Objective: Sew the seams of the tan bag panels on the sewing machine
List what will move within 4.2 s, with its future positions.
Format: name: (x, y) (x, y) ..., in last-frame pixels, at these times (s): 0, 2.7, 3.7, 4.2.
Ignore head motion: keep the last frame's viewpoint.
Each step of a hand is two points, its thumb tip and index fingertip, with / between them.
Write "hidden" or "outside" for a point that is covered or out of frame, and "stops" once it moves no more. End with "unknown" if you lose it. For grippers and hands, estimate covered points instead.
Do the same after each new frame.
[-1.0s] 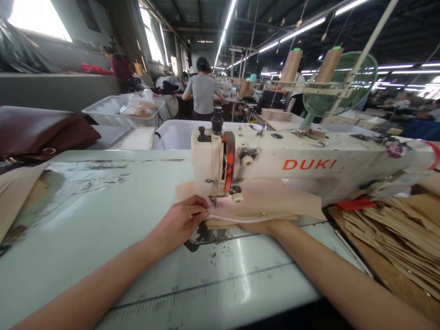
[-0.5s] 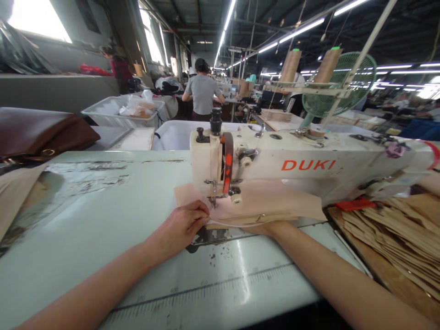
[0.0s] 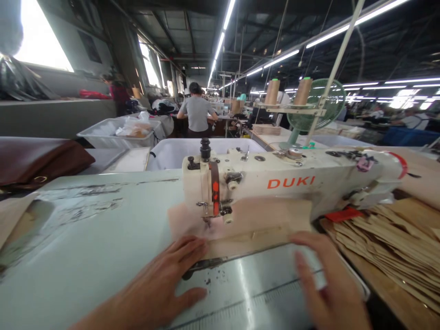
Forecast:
tan bag panel with zipper: (251, 225) (246, 216) (251, 212) (253, 212)
left hand: (199, 287)/(207, 245) (204, 275)/(212, 237) (200, 275)/(210, 234) (201, 273)/(209, 230)

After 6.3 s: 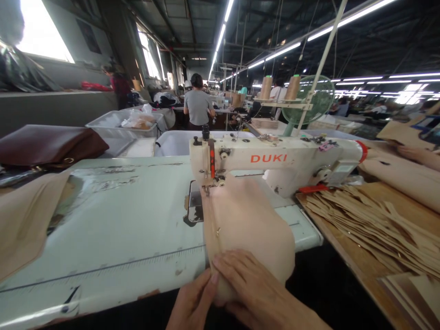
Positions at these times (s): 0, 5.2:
tan bag panel with zipper: (245, 227) (241, 200)
right hand: (228, 306)/(214, 266) (214, 212)/(206, 208)

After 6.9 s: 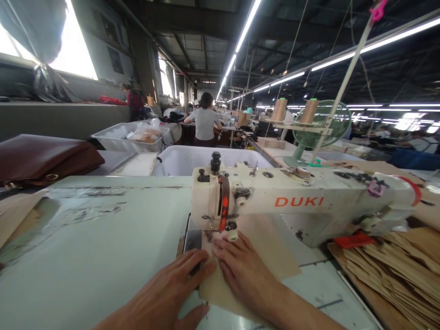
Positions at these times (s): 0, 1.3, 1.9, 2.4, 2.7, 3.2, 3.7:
tan bag panel with zipper: (253, 242) (251, 237) (255, 235) (245, 270) (241, 301) (262, 282) (270, 274)
left hand: (198, 303)/(220, 265) (200, 284)/(216, 247) (205, 273)/(219, 247) (199, 280)/(212, 257) (204, 270)/(208, 261) (201, 290)/(213, 253) (205, 286)/(214, 251)
right hand: (223, 264)/(211, 253) (223, 252)/(212, 246) (223, 254)/(215, 253) (225, 232)/(226, 229) (226, 263)/(223, 241) (218, 265)/(215, 241) (219, 261)/(214, 238)

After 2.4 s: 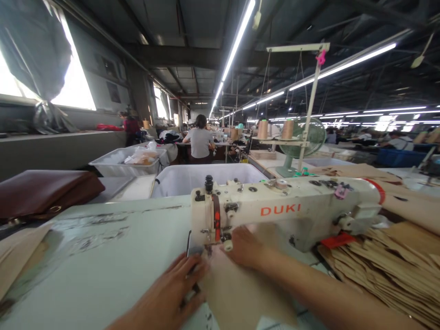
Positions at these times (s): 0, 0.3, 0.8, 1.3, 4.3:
tan bag panel with zipper: (244, 280) (242, 310) (260, 289) (266, 280) hidden
left hand: (202, 292)/(213, 269) (206, 283)/(209, 275) (205, 304)/(213, 267) (208, 300)/(214, 265) unknown
right hand: (224, 245)/(224, 243) (227, 275)/(223, 255) (218, 278)/(215, 255) (219, 274)/(214, 252) outside

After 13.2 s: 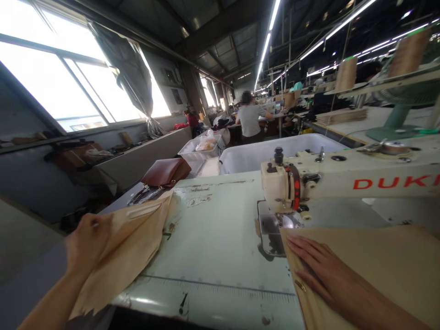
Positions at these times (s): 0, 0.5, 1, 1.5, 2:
tan bag panel with zipper: (368, 270) (393, 288) (417, 304) (428, 306) (413, 304)
tan bag panel with folded edge: (120, 249) (130, 242) (252, 258) (270, 266) (266, 262)
left hand: (121, 218)/(120, 227) (158, 200)/(152, 208) (273, 287)/(282, 289) (293, 274)/(301, 249) (288, 256)/(285, 241)
right hand: (299, 275)/(287, 246) (299, 273)/(287, 245) (299, 273)/(288, 243) (305, 275)/(289, 250) (308, 277)/(288, 253)

